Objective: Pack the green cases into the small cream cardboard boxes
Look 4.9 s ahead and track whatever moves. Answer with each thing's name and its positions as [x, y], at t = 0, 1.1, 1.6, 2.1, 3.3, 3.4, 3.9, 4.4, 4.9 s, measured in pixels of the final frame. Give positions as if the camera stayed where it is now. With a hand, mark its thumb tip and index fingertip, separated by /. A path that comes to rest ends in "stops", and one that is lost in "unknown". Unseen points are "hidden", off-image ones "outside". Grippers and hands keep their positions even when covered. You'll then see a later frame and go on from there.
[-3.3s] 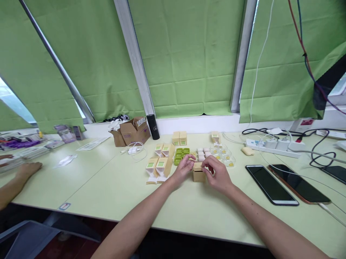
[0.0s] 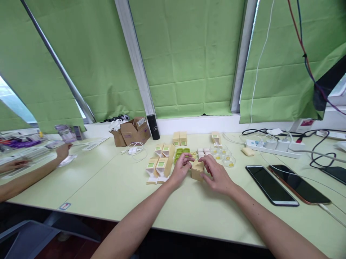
small cream cardboard box: [197, 170] [198, 170] [198, 170] [199, 170] [194, 137] [194, 138] [195, 143] [192, 138] [191, 138]
left hand: [193, 164]/[191, 158] [188, 162]/[188, 158] [185, 159]/[186, 157] [199, 170]/[200, 158] [191, 139]/[196, 130] [191, 140]/[196, 132] [193, 144]/[196, 137] [198, 151]/[198, 146] [200, 148]/[197, 142]
right hand: [204, 174]/[200, 164] [208, 165]/[204, 158] [209, 172]/[203, 168] [210, 172]/[204, 169] [209, 172]/[203, 165] [209, 172]/[203, 165] stops

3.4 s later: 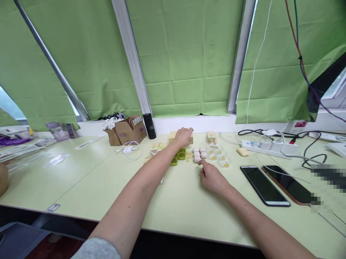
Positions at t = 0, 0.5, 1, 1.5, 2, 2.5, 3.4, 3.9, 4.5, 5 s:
left hand: [187, 140]/[193, 132] [189, 144]/[192, 137] [194, 152]/[194, 146] [196, 149]/[193, 143] [195, 146]/[193, 140] unknown
right hand: [203, 173]/[198, 166] [202, 174]/[197, 166] [201, 174]/[197, 166] [201, 174]/[197, 166] [201, 174]/[197, 165] [200, 175]/[197, 166] [200, 176]/[196, 166] [200, 175]/[197, 166] [199, 175]/[196, 168] [199, 175]/[196, 173]

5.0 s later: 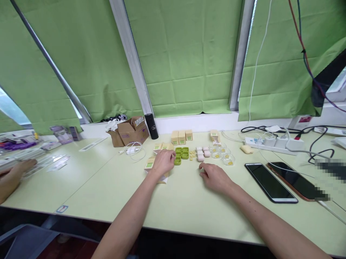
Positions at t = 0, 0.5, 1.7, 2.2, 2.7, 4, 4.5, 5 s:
green plastic case: [177, 161] [178, 161] [198, 163] stops
left hand: [173, 157]/[176, 157] [172, 163]/[174, 165] [194, 168]/[195, 157] [194, 168]/[195, 157] [192, 166]/[194, 156] [192, 160]/[193, 161] [190, 161]/[193, 162] [189, 165]/[198, 154]
right hand: [203, 173]/[200, 171] [199, 177]/[198, 171] [201, 168]/[199, 159] [200, 168]/[199, 158] [200, 166]/[200, 155] [199, 166]/[199, 156] stops

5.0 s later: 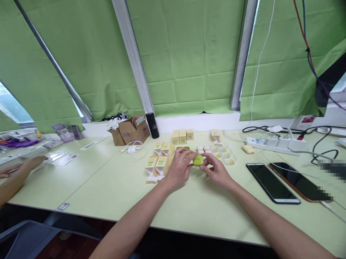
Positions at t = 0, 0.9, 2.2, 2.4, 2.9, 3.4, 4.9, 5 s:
green plastic case: [198, 160] [186, 154] [187, 154] [190, 155] [194, 159] [194, 158] [198, 164] [198, 164]
small yellow pin-like part: hidden hidden [196, 168] [203, 159] [207, 158] [205, 157] [201, 165] [201, 165]
left hand: [191, 164]/[199, 154] [189, 160]/[183, 150] [190, 160]/[185, 149] [191, 162]/[188, 150] [193, 165]/[193, 154] [194, 165]/[193, 154] [199, 170]/[199, 158] [199, 170]/[200, 158]
right hand: [200, 166]/[199, 157] [202, 169]/[196, 166] [200, 165]/[198, 167] [203, 158]/[201, 156] [207, 154]/[208, 159] [205, 157]/[205, 155] [205, 165]/[199, 164] [205, 165]/[200, 164]

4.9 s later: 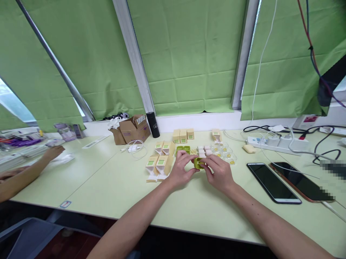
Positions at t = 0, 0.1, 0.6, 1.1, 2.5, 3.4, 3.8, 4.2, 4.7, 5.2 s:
left hand: [199, 169]/[199, 157] [199, 169]/[200, 157] [199, 168]/[200, 157] [197, 168]/[200, 157] [196, 168]/[199, 157] [195, 163]/[195, 159] [196, 161]/[196, 161] stops
right hand: [205, 164]/[200, 163] [205, 164]/[200, 163] [205, 163]/[200, 164] [205, 163]/[200, 165] [206, 165]/[199, 163] [205, 164]/[200, 153] [204, 164]/[201, 154] [203, 165]/[200, 156] stops

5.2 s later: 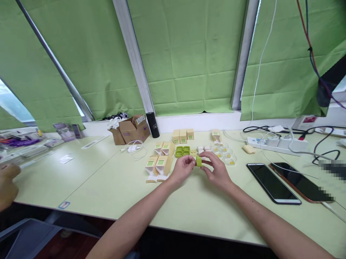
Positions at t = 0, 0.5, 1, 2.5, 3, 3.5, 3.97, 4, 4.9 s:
left hand: [199, 161]/[195, 163] [199, 161]/[194, 163] [199, 161]/[194, 163] [192, 156]/[190, 159] [196, 164]/[195, 153] stops

